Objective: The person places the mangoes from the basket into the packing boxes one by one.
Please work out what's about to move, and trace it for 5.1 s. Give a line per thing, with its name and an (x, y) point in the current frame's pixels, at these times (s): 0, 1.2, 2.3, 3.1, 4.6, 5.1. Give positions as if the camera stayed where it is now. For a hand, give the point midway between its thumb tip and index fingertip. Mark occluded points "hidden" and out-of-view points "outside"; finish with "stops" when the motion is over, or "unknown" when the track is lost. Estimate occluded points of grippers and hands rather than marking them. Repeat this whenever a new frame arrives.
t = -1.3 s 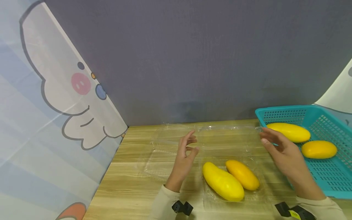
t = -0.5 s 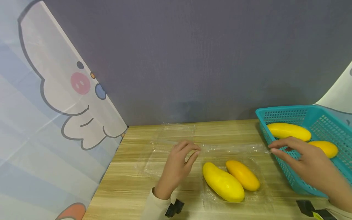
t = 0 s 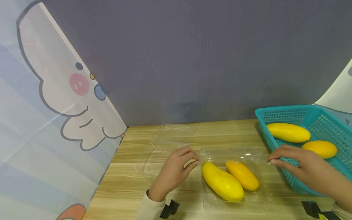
clear plastic clamshell box with two mangoes: (234, 178) (228, 169) stops
left hand: (201, 167) (200, 187) (199, 181) (202, 188) (206, 192) (206, 193)
right hand: (275, 166) (264, 182) (264, 182) (265, 181) (265, 192) (265, 192)

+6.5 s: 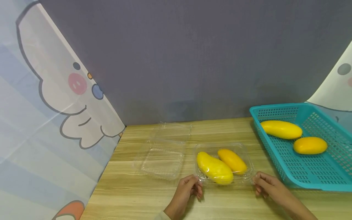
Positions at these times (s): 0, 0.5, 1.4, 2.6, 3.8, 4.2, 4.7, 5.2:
left hand: (202, 186) (202, 186) (200, 187) (201, 187) (201, 187) (200, 186) (191, 185) (174, 179)
right hand: (259, 187) (259, 187) (258, 188) (258, 186) (224, 178) (224, 178) (224, 176) (225, 172)

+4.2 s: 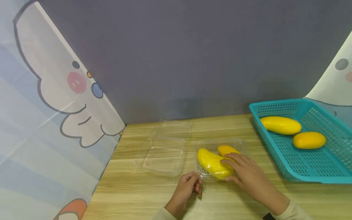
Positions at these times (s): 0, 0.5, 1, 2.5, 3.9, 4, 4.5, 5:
clear plastic clamshell box with two mangoes: (222, 160) (222, 159) (223, 156) (223, 145) (224, 140) (223, 139) (224, 135) (225, 131)
open clear plastic clamshell box: (167, 148) (167, 148) (161, 148) (160, 152) (164, 154) (165, 154) (174, 154) (177, 154)
left hand: (201, 183) (192, 181) (175, 176) (120, 158) (133, 163) (135, 164) (142, 166) (146, 167)
right hand: (225, 174) (225, 172) (226, 168) (227, 155) (227, 149) (227, 148) (227, 143) (227, 138)

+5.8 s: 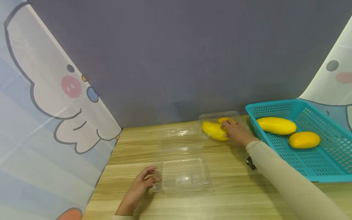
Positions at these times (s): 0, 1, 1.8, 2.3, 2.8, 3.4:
left hand: (156, 175) (159, 179) (162, 180) stops
right hand: (224, 134) (225, 131) (257, 118) (274, 117) (280, 125) (276, 125)

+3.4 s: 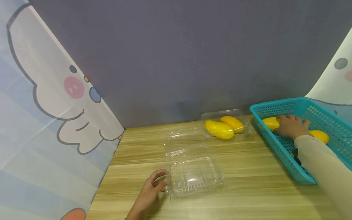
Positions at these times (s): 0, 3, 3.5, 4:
long yellow mango: (281, 125) (280, 123) (277, 116) (270, 114)
right hand: (282, 125) (287, 125) (286, 119) (279, 115)

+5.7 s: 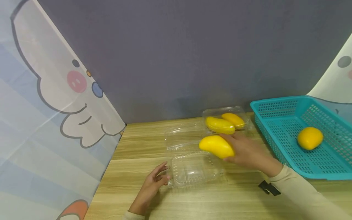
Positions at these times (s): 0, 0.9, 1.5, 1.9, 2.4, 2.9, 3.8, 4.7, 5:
long yellow mango: (219, 147) (207, 153) (200, 156) (196, 160) (193, 162) (194, 162) (195, 165) (188, 165) (186, 165)
right hand: (223, 149) (210, 156) (202, 159) (198, 163) (196, 166) (197, 165) (202, 167) (193, 168) (191, 169)

